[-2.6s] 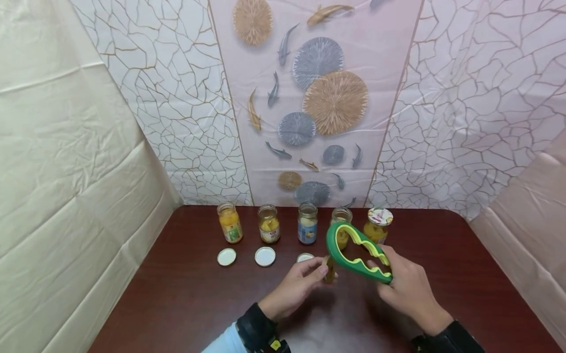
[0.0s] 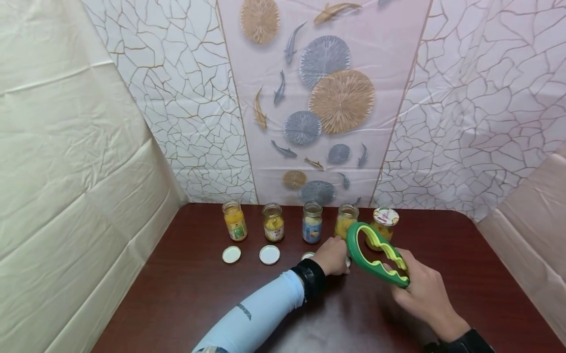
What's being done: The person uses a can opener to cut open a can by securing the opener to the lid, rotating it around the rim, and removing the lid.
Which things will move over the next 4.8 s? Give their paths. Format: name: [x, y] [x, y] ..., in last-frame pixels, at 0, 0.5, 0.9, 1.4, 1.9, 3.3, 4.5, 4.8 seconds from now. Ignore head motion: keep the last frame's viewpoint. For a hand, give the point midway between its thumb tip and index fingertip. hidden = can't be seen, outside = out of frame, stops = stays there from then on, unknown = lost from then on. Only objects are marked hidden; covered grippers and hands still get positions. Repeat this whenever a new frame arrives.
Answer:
green jar opener: [378, 254] [377, 253] [378, 251] [400, 244] [405, 245] [412, 243] [381, 247] [377, 248]
wide glass jar of yellow fruit: [382, 230] [382, 230] [382, 230] [382, 230] [382, 230] [380, 231] [362, 261] [360, 263]
white patterned jar lid: [386, 217] [386, 217] [386, 217] [386, 217] [386, 217] [386, 219] [381, 252] [380, 253]
left hand: [353, 267] [353, 268] [360, 267] [341, 288] [343, 287] [391, 230] [381, 259] [379, 258]
right hand: [391, 261] [392, 259] [392, 258] [412, 252] [418, 248] [432, 248] [406, 254] [403, 256]

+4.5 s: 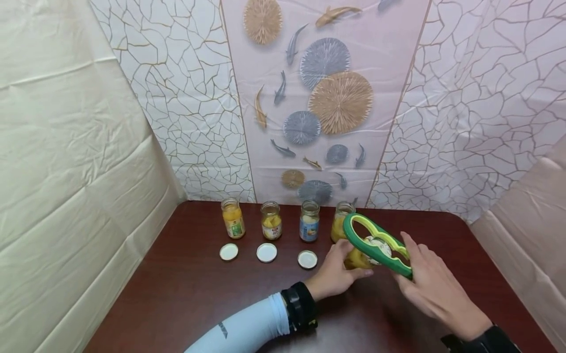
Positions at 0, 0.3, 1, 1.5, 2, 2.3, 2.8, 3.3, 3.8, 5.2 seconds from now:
green jar opener: [377, 245] [373, 246] [370, 248] [366, 249] [361, 248] [361, 251] [358, 258] [358, 260] [385, 248] [387, 256]
wide glass jar of yellow fruit: [359, 257] [357, 259] [358, 262] [354, 261] [347, 262] [347, 262] [342, 267] [340, 271] [337, 271] [376, 236]
white patterned jar lid: [378, 249] [376, 250] [377, 252] [371, 252] [365, 252] [365, 254] [362, 261] [361, 264] [385, 250] [389, 259]
left hand: [377, 257] [375, 256] [375, 262] [369, 260] [362, 260] [361, 261] [362, 266] [359, 271] [347, 270] [385, 241]
right hand: [401, 252] [398, 254] [393, 257] [384, 255] [379, 258] [377, 258] [375, 266] [375, 269] [395, 259] [399, 267]

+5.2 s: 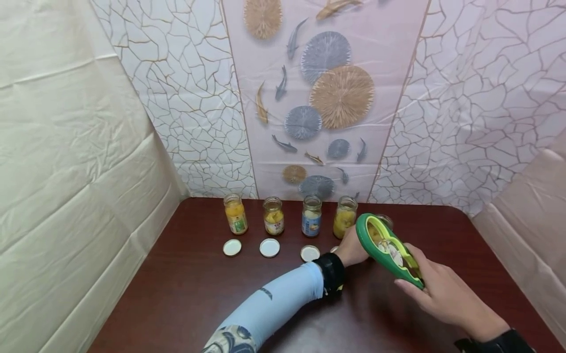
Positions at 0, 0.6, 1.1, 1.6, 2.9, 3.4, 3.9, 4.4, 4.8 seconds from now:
green jar opener: [389, 250] [386, 248] [385, 252] [385, 252] [363, 259] [343, 276] [345, 277] [350, 267] [371, 253]
wide glass jar of yellow fruit: [378, 230] [377, 222] stops
white patterned jar lid: [391, 252] [388, 251] [386, 254] [385, 253] [364, 261] [345, 278] [347, 279] [351, 269] [331, 269]
left hand: [387, 236] [383, 219] [382, 217] unknown
right hand: [401, 260] [399, 259] [396, 262] [396, 264] [375, 268] [357, 281] [357, 281] [363, 271] [383, 260]

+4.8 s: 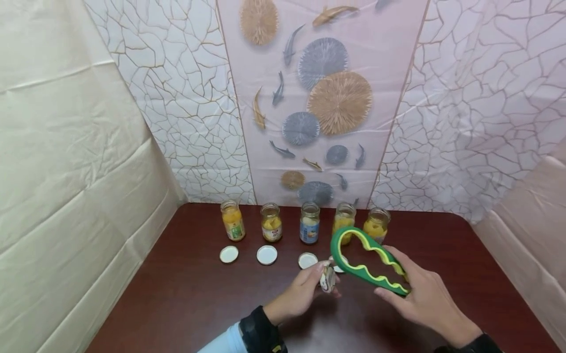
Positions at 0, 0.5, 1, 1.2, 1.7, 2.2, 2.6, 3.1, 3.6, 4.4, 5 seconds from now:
green jar opener: [370, 261] [382, 263] [388, 262] [387, 266] [387, 265] [391, 267] [391, 268] [385, 265] [393, 266] [409, 257] [426, 245]
white patterned jar lid: [328, 277] [324, 276] [363, 289] [368, 304] [369, 295] [377, 265] [378, 265] [378, 266] [372, 263] stops
left hand: [338, 263] [334, 262] [375, 291] [378, 309] [376, 304] [385, 269] [390, 267] [394, 265] [374, 297] [349, 307] [327, 288]
right hand: [382, 268] [397, 269] [403, 270] [402, 273] [403, 273] [406, 274] [406, 276] [402, 273] [409, 274] [425, 268] [442, 259]

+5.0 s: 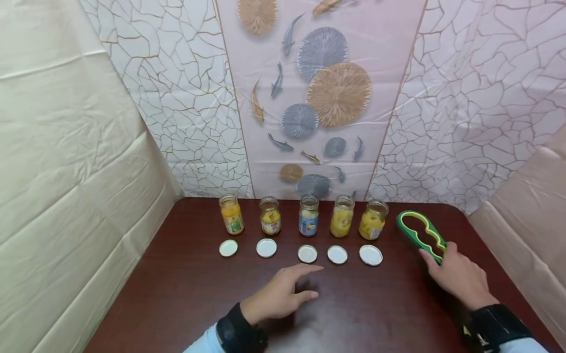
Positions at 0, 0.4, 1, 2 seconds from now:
green jar opener: [423, 236] [412, 228] [408, 228] [414, 235]
right hand: [439, 249] [428, 244] [414, 247] unknown

